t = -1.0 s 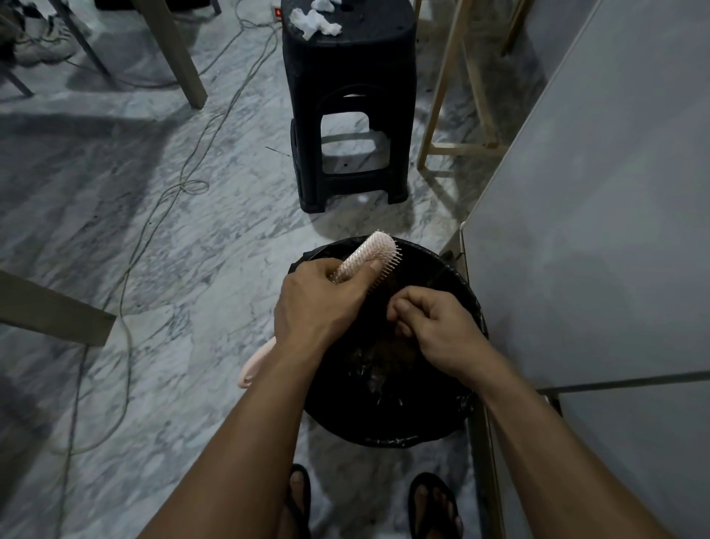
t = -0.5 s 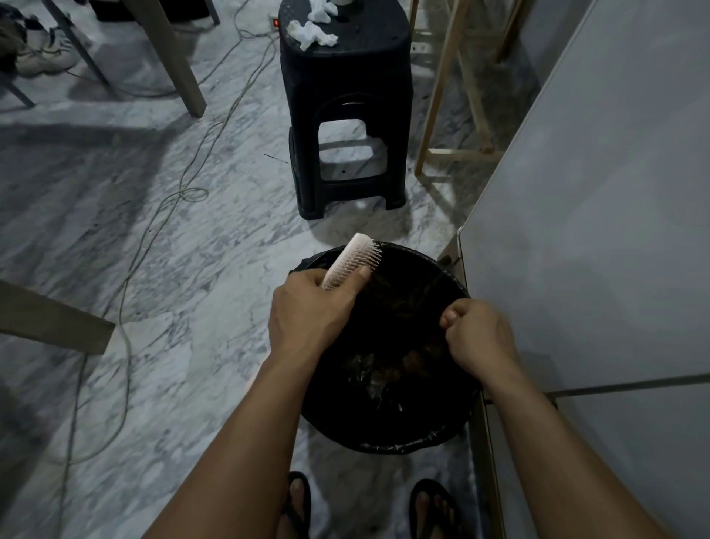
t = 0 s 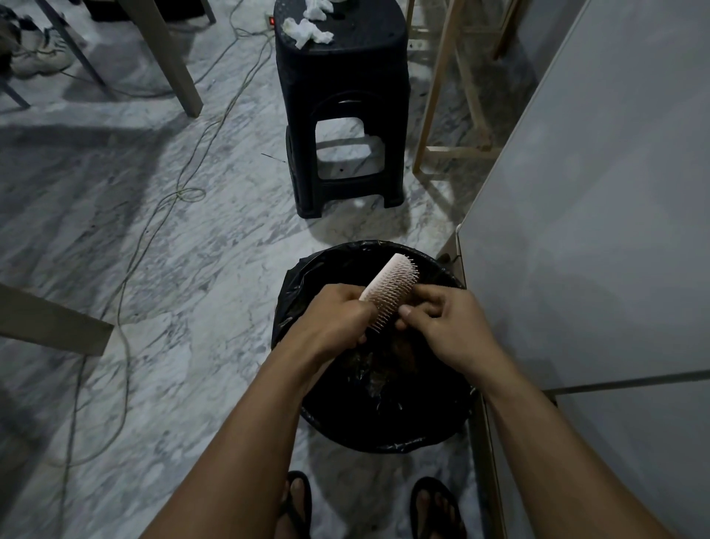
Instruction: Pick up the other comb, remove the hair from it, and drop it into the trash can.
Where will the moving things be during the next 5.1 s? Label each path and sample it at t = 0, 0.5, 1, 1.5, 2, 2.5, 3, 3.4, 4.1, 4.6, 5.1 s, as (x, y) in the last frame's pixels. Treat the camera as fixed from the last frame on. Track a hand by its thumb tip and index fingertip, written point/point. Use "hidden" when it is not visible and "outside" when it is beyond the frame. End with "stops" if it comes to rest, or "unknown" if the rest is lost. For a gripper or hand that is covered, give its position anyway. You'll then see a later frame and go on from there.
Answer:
pink hairbrush: (372, 307) (347, 301) (371, 309) (321, 284) (346, 296) (352, 287) (337, 277) (368, 299) (331, 277) (339, 281) (369, 287)
brown hair strands: (394, 308) (425, 288) (393, 309) (404, 290) (415, 321) (391, 301) (409, 306) hidden hidden hidden hidden
left hand: (371, 318)/(382, 317) (356, 288)/(357, 297) (375, 317)/(392, 298) (332, 264)/(336, 278) (356, 278)/(355, 291) (367, 271)/(366, 274) (351, 259)/(351, 263) (374, 304)/(389, 294) (332, 285)/(343, 258) (345, 282)/(344, 266) (375, 296)/(377, 280)
right hand: (400, 305)/(393, 298) (476, 288)/(463, 290) (392, 317)/(388, 287) (447, 300)/(436, 314) (426, 346)/(436, 287) (404, 307)/(405, 332) (452, 332)/(447, 343) (385, 311)/(417, 259) (466, 331)/(456, 327) (424, 337)/(418, 312) (391, 312)/(405, 278)

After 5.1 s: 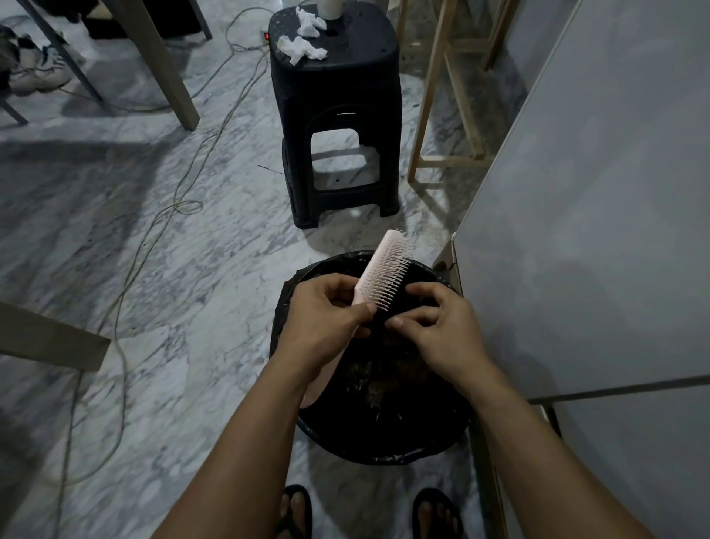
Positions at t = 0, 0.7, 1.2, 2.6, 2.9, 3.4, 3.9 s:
pink hairbrush: (366, 298) (364, 309) (384, 312) hidden hidden hidden hidden
left hand: (372, 307)/(373, 291) (363, 319)/(370, 307) (366, 372)/(364, 337) unknown
right hand: (387, 322)/(401, 288) (421, 293)/(423, 264) (475, 266)/(468, 251) unknown

